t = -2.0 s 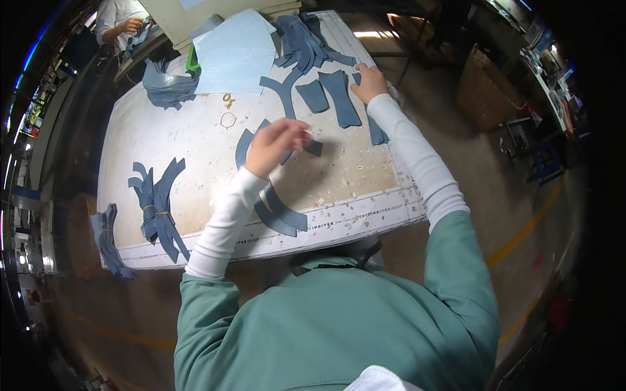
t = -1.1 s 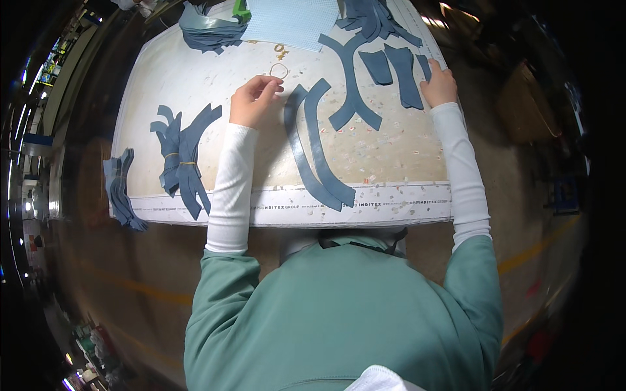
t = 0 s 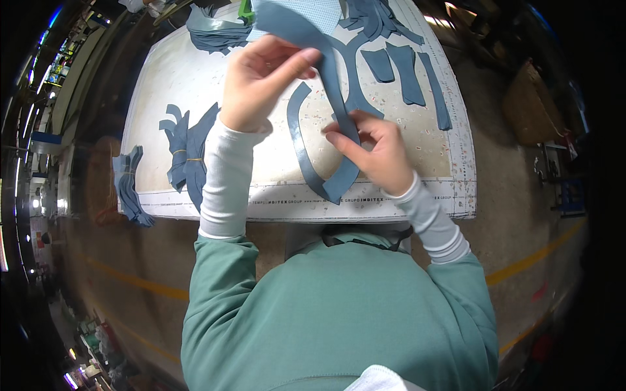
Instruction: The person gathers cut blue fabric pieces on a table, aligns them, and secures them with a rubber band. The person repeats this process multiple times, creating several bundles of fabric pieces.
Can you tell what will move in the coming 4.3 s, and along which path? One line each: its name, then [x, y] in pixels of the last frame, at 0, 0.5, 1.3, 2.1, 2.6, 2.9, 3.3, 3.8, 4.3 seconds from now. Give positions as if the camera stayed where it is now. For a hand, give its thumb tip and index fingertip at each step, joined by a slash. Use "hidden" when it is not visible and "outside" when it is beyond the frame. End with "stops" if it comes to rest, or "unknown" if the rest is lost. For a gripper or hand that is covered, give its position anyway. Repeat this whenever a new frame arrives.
curved blue fabric strip: [331, 78] [298, 148] [315, 124] [352, 81] [350, 73] stops
curved blue fabric strip: [298, 147] [298, 147] [329, 150] [368, 108] hidden hidden hidden hidden hidden
bundle of blue fabric pieces: [196, 158] [196, 158] [196, 158] [196, 158] [196, 158] [196, 155] [226, 145] [258, 148] [271, 103]
yellow rubber band: [195, 160] [195, 160] [195, 160] [195, 160] [195, 160] [208, 159] [228, 156] [257, 153] hidden
left hand: [311, 60]/[311, 52] [285, 116]/[274, 110] [306, 87]/[301, 88] [331, 62]/[327, 60] [311, 65]/[299, 50] [207, 152]/[189, 154] [229, 143]/[206, 135] [266, 141]/[261, 141] [267, 76]/[280, 82]
right hand: [329, 143]/[328, 125] [300, 180]/[299, 170] [321, 140]/[337, 134] [357, 87]/[359, 68] [377, 80]/[374, 60] [386, 97]/[378, 85] [377, 101]/[367, 93] [306, 122]/[298, 118] [282, 119]/[275, 103]

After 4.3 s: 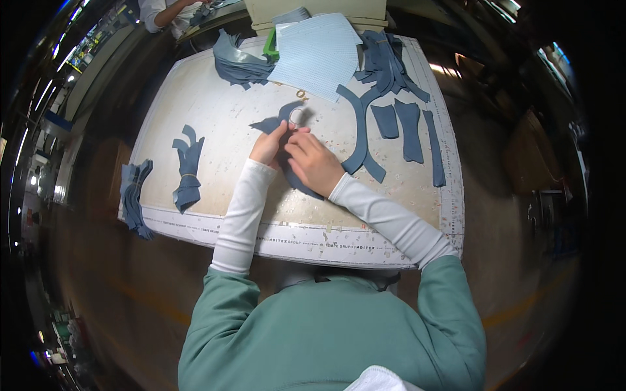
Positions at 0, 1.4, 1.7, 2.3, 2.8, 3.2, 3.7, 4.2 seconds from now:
bundle of blue fabric pieces: [284, 147] [292, 161] [292, 161] [298, 151] [328, 162] [332, 192] [327, 194] hidden
yellow rubber band: hidden [327, 124] [331, 172] stops
long flared blue fabric piece: hidden hidden hidden [291, 151] [324, 160] [330, 192] [330, 193] [316, 189]
narrow straight blue fabric strip: hidden hidden hidden hidden hidden [403, 198] [391, 189] [401, 206]
left hand: [283, 119]/[294, 127] [264, 135]/[265, 136] [245, 129]/[245, 127] [257, 139]/[256, 142] [270, 132]/[330, 156] [289, 194]/[289, 183] [264, 166]/[245, 164] [284, 128]/[262, 133]
right hand: [291, 163]/[287, 148] [334, 120]/[334, 118] [300, 189]/[302, 172] [304, 165]/[301, 149] [352, 159]/[330, 159] [397, 181]/[383, 177] [386, 194]/[381, 175] [336, 197]/[334, 185]

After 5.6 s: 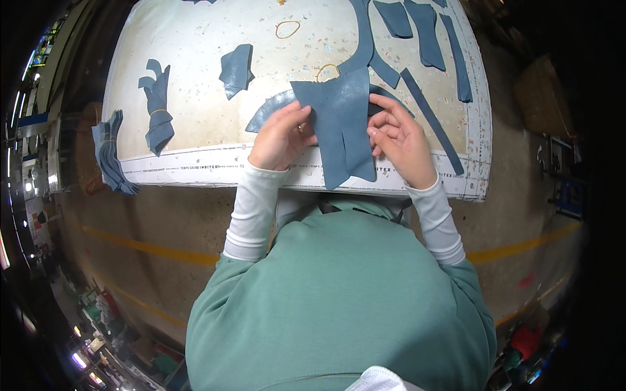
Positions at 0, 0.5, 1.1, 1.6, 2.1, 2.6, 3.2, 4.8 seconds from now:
short blue fabric pieces: [237, 69] [237, 63] [337, 139] [317, 129] [306, 111] [287, 113] [232, 121] [299, 113]
long flared blue fabric piece: [321, 127] [335, 173] [335, 173] [335, 173] [335, 173] [335, 173] [313, 123] [421, 85]
long flared blue fabric piece: [355, 122] [357, 144] [357, 144] [357, 144] [357, 144] [358, 132] [261, 108] [342, 99]
left hand: [306, 108]/[318, 106] [246, 74]/[225, 80] [333, 115]/[337, 111] [314, 120]/[315, 117] [304, 115]/[300, 102] [288, 109]/[301, 98] [260, 117]/[263, 99] [335, 119]/[344, 96]
right hand: [372, 132]/[369, 99] [375, 133]/[371, 104] [363, 137]/[365, 127] [382, 121]/[382, 113] [362, 129]/[370, 96] [364, 123]/[359, 93] [326, 149]/[320, 106] [447, 103]/[441, 81]

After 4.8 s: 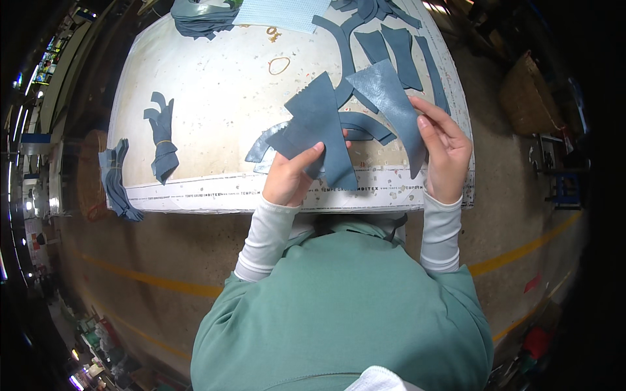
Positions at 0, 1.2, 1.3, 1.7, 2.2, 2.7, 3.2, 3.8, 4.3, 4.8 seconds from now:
short blue fabric pieces: [291, 142] [326, 126] [328, 124] [329, 62] [325, 80] [331, 85] [339, 74] [345, 72] [361, 53] [371, 47]
long flared blue fabric piece: [391, 108] [368, 125] [370, 124] [412, 51] [405, 54] [403, 59] [399, 50] [404, 56] stops
long flared blue fabric piece: [325, 127] [361, 109] [364, 107] [416, 35] [413, 41] [408, 55] [402, 44] hidden hidden hidden
left hand: [323, 145]/[331, 125] [344, 122]/[352, 114] [351, 118]/[357, 111] [337, 64]/[345, 65] [330, 79]/[336, 79] [334, 87]/[342, 84] [336, 79]/[334, 76] [316, 62]/[338, 66] [330, 71]/[335, 62] [298, 56]/[302, 49]
right hand: [420, 119]/[414, 100] [376, 127]/[377, 119] [380, 123]/[384, 118] [418, 38]/[421, 32] [420, 43]/[425, 42] [406, 49]/[412, 38] [390, 56]/[399, 34] [360, 66]/[359, 56] [366, 53]/[370, 50] [378, 45]/[380, 31]

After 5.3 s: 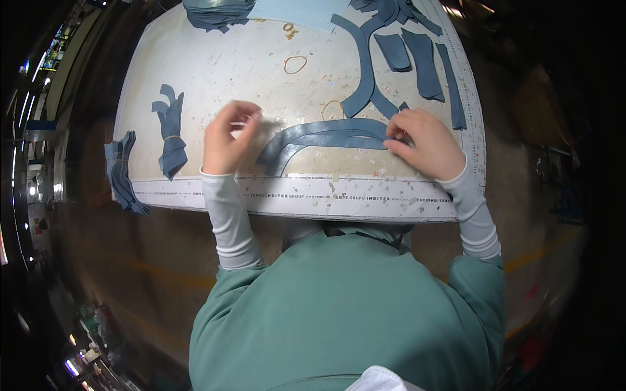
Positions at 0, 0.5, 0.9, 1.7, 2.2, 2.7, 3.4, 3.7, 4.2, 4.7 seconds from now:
narrow straight blue fabric strip: [430, 151] [430, 151] [430, 151] [430, 151] [425, 136] [426, 139] [375, 140] [330, 132] [229, 116] [249, 103]
narrow straight blue fabric strip: [337, 141] [329, 164] [470, 189] [363, 172] [373, 167] [364, 157] [362, 146] [330, 132] [228, 116] [249, 103]
curved blue fabric strip: [323, 127] [323, 127] [323, 127] [323, 127] [323, 127] [323, 127] [323, 127] [323, 127] [328, 136] [327, 140]
curved blue fabric strip: [318, 143] [318, 143] [349, 142] [354, 156] [354, 156] [354, 156] [354, 156] [354, 156] [354, 156] [327, 142]
left hand: [256, 115]/[254, 108] [287, 152]/[278, 138] [303, 168]/[317, 156] [294, 152]/[296, 146] [327, 165]/[330, 153] [370, 117]/[375, 113] [362, 105]/[372, 108] [327, 92]/[336, 97] [220, 96]/[243, 92] [243, 89]/[269, 85]
right hand: [391, 142]/[393, 129] [366, 183]/[375, 179] [477, 198]/[476, 198] [450, 165]/[450, 158] [430, 158]/[432, 141] [425, 146]/[424, 133] [379, 155]/[379, 144] [381, 161]/[382, 152] [364, 158]/[367, 150] [377, 144]/[382, 136]

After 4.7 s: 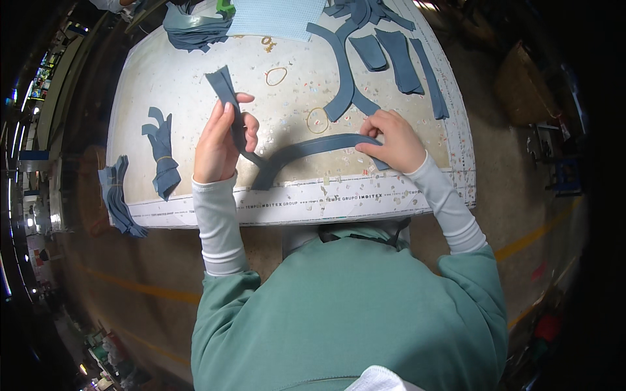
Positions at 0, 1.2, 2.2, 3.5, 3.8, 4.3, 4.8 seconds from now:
short blue fabric pieces: [370, 53] hidden [365, 51] [326, 83] [327, 83] [329, 79] [335, 91]
narrow straight blue fabric strip: [235, 117] [347, 121] [313, 94] hidden hidden hidden hidden
narrow straight blue fabric strip: [235, 117] [343, 119] [312, 95] hidden hidden hidden hidden
curved blue fabric strip: [313, 145] [366, 67] [333, 136] [338, 133] [338, 132] [341, 133] [352, 130]
curved blue fabric strip: [315, 149] [368, 69] [333, 138] [338, 134] [338, 134] [341, 135] [353, 131]
left hand: [228, 104]/[252, 98] [363, 99]/[354, 81] [306, 69]/[319, 66] [319, 73]/[334, 67] [321, 73]/[333, 68] [327, 73]/[328, 68] [335, 82]/[316, 58]
right hand: [363, 144]/[367, 136] [396, 65]/[362, 38] [372, 55]/[379, 52] [398, 46]/[391, 32] [404, 45]/[402, 38] [398, 26]/[388, 7] [349, 58]/[339, 30]

